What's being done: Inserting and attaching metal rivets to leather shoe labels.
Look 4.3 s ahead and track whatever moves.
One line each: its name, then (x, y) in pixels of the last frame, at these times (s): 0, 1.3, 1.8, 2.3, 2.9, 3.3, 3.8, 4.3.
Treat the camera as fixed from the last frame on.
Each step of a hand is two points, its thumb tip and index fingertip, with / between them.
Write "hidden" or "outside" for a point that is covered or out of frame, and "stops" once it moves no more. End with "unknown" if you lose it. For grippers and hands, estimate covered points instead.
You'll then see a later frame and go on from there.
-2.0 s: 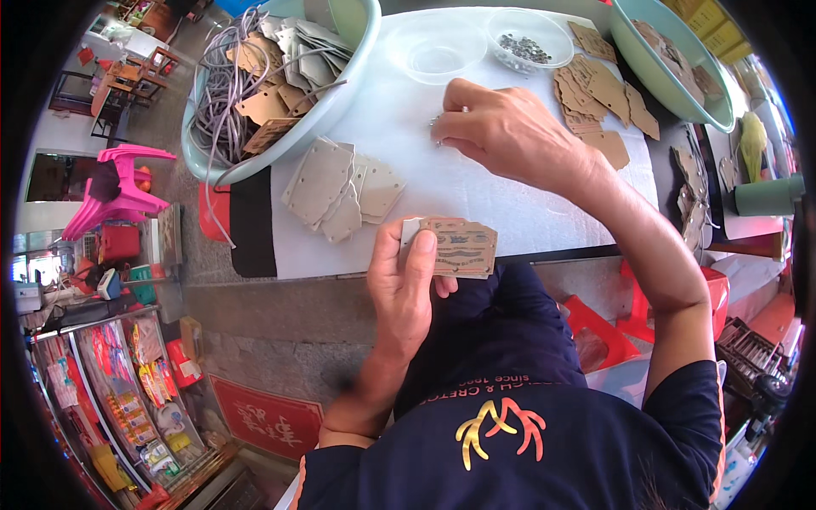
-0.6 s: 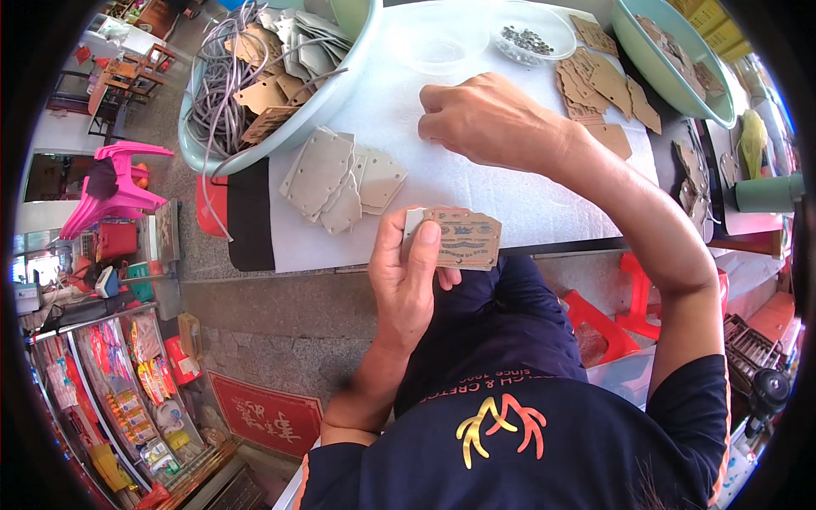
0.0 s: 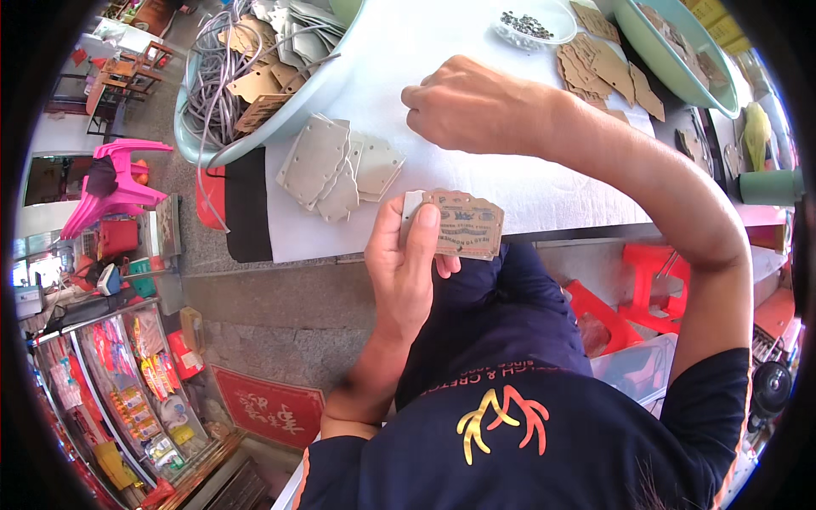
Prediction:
stack of tan printed and grey leather labels: (454, 224) (498, 236) (503, 246) (498, 241) (493, 231) (494, 236) (481, 220) (484, 229)
left hand: (424, 209)/(438, 199) (484, 222)/(476, 209) (490, 229)/(480, 214) (487, 226)/(474, 215) (482, 217)/(467, 205) (483, 222)/(468, 212) (469, 205)/(458, 190) (473, 208)/(468, 193)
right hand: (441, 115)/(444, 113) (500, 201)/(502, 206) (504, 213)/(505, 215) (511, 225)/(500, 210) (502, 198)/(494, 202) (503, 214)/(491, 213) (499, 204)/(484, 196) (503, 205)/(490, 194)

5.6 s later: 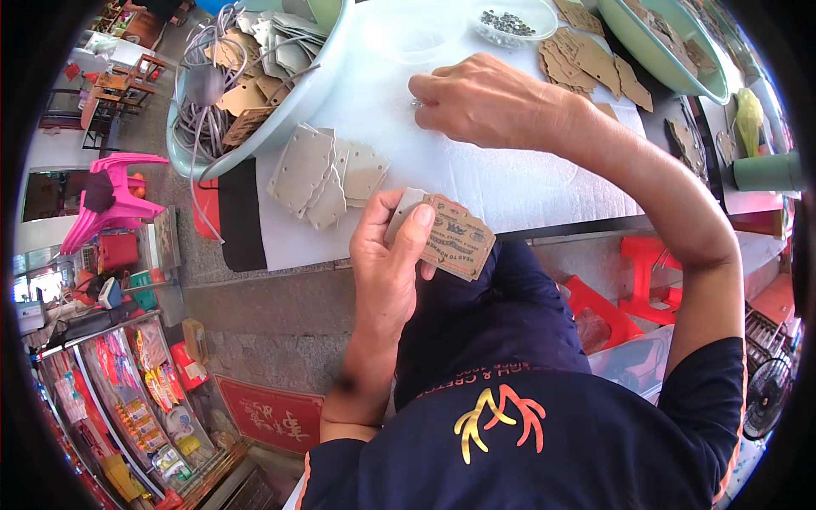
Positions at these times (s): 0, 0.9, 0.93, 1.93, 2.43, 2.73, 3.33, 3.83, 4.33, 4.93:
stack of tan printed and grey leather labels: (444, 235) (444, 226) (447, 225) (454, 235) (454, 227) (453, 222) (441, 198) (425, 186) (426, 189) (429, 192)
small metal rivet post: (428, 199) hidden hidden hidden hidden (450, 194) (439, 170) (424, 158) (429, 160) hidden
small metal rivet post: hidden (461, 197) (462, 196) (474, 208) (473, 199) hidden hidden hidden (460, 170) (460, 167)
left hand: (423, 209)/(425, 194) (415, 202)/(406, 187) (417, 201)/(408, 186) (434, 210)/(424, 194) (431, 200)/(425, 185) (429, 194)/(420, 177) (419, 178)/(416, 159) (429, 185)/(421, 156) (435, 187)/(421, 157) (438, 193)/(429, 158)
right hand: (444, 117)/(452, 112) (476, 191)/(475, 191) (478, 197)/(477, 199) (484, 209)/(484, 218) (489, 206)/(475, 208) (489, 221)/(471, 210) (472, 188)/(469, 182) (471, 171)/(466, 174) (469, 159)/(461, 172) (467, 172)/(461, 185)

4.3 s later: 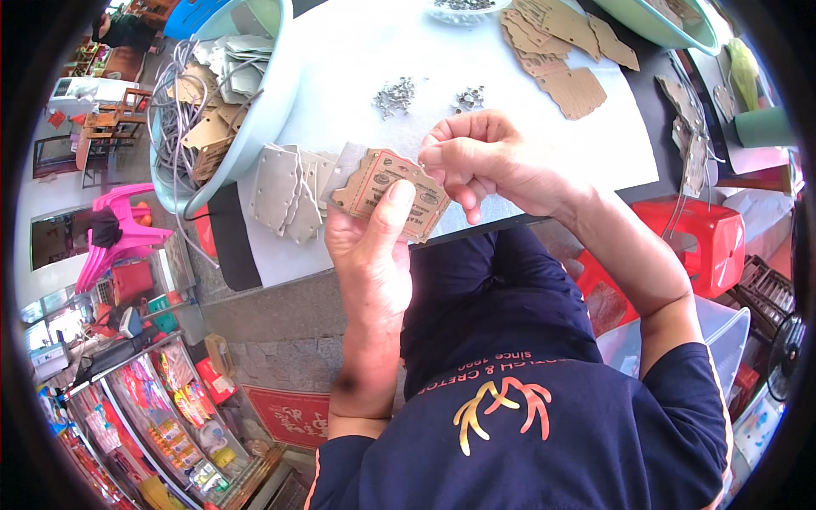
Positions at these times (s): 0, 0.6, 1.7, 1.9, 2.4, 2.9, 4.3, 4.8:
left hand: (397, 190)/(380, 160) (402, 195)/(389, 160) (405, 187)/(389, 154) (401, 183)/(389, 152) (405, 194)/(395, 158) (410, 194)/(401, 160) (399, 189)/(390, 154) (392, 205)/(385, 173)
right hand: (428, 154)/(425, 168) (426, 169)/(427, 182) (432, 170)/(423, 176) (429, 155)/(427, 175) (429, 161)/(431, 185) (432, 165)/(431, 186) (430, 156)/(422, 154) (433, 199)/(439, 199)

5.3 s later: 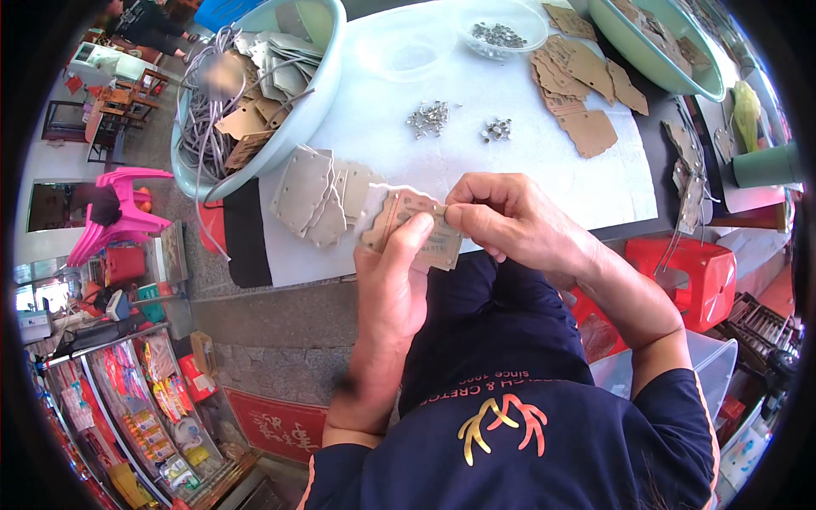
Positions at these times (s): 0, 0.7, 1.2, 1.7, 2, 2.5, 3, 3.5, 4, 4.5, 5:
stack of tan printed and grey leather labels: (409, 227) (401, 217) (401, 228) (414, 234) (412, 237) (409, 236) (420, 232) (453, 265) (460, 276) (428, 250) (423, 244)
left hand: (418, 221)/(418, 193) (413, 214)/(411, 190) (417, 220)/(416, 206) (404, 225)/(421, 206) (397, 225)/(418, 207) (381, 212)/(384, 191) (409, 214)/(410, 192) (454, 247)/(451, 226) (457, 257)/(459, 237) (416, 227)/(418, 208) (412, 221)/(414, 206)
right hand: (453, 213)/(451, 227) (452, 214)/(450, 224) (453, 234)/(453, 237) (507, 121)/(509, 115) (490, 126)/(490, 118) (486, 130)/(491, 122) (471, 176)/(468, 165) (483, 249)/(476, 235) (486, 250)/(473, 208) (464, 175)/(462, 165) (476, 176)/(473, 168)

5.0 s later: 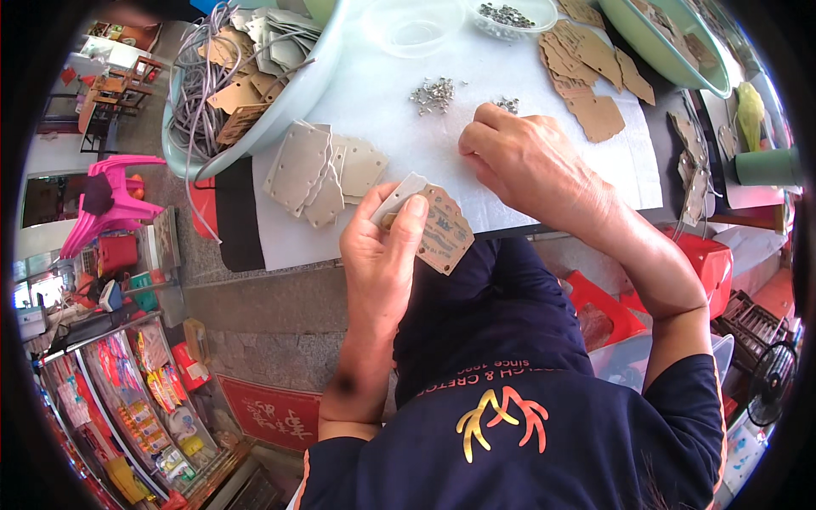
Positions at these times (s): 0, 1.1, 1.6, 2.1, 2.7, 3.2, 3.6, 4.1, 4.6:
stack of tan printed and grey leather labels: (427, 224) (448, 211) (446, 211) (446, 209) (456, 217) (430, 205) (438, 202) (426, 208) (427, 207)
round silver rivet cap: hidden (458, 181) (459, 185) hidden hidden (428, 167) (431, 164) (417, 174) (420, 171)
left hand: (416, 199)/(418, 185) (445, 190)/(444, 180) (447, 195)/(444, 186) (449, 197)/(445, 190) (461, 203)/(452, 198) (408, 180)/(405, 164) (424, 190)/(427, 163) (431, 205)/(433, 181) (434, 202)/(437, 177)
right hand: (483, 155)/(480, 147) (475, 189)/(477, 178) (474, 195)/(475, 185) (471, 191)/(471, 179) (484, 200)/(483, 190) (484, 199)/(473, 205) (485, 205)/(481, 214) (488, 174)/(485, 173) (502, 118)/(511, 114)

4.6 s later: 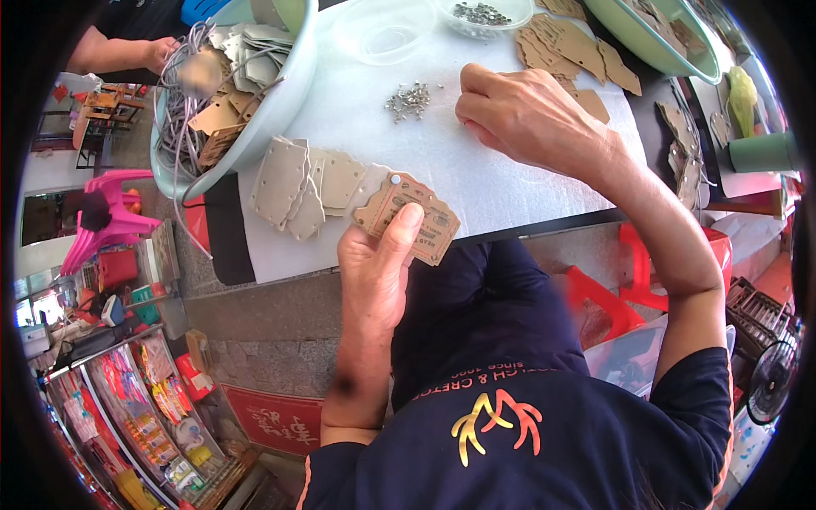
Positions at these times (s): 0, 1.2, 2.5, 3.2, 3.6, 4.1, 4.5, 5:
stack of tan printed and grey leather labels: (404, 215) (434, 295) (402, 209) (402, 201) (407, 201) (413, 201) stops
round silver rivet cap: (395, 180) hidden (387, 178) (393, 169) (409, 171) (419, 175) (418, 175) (430, 186)
left hand: (411, 211)/(414, 185) (471, 292)/(463, 282) (414, 206)/(404, 172) (414, 202)/(408, 171) (428, 204)/(421, 172) (435, 202)/(434, 176) (435, 204)/(434, 176) (443, 212)/(437, 187)
right hand: (480, 119)/(489, 115) (481, 129)/(488, 122) (510, 146)/(510, 141) (494, 151)/(502, 140) (466, 190)/(472, 179) (467, 196)/(469, 191) (456, 194)/(459, 185) (463, 205)/(463, 190)

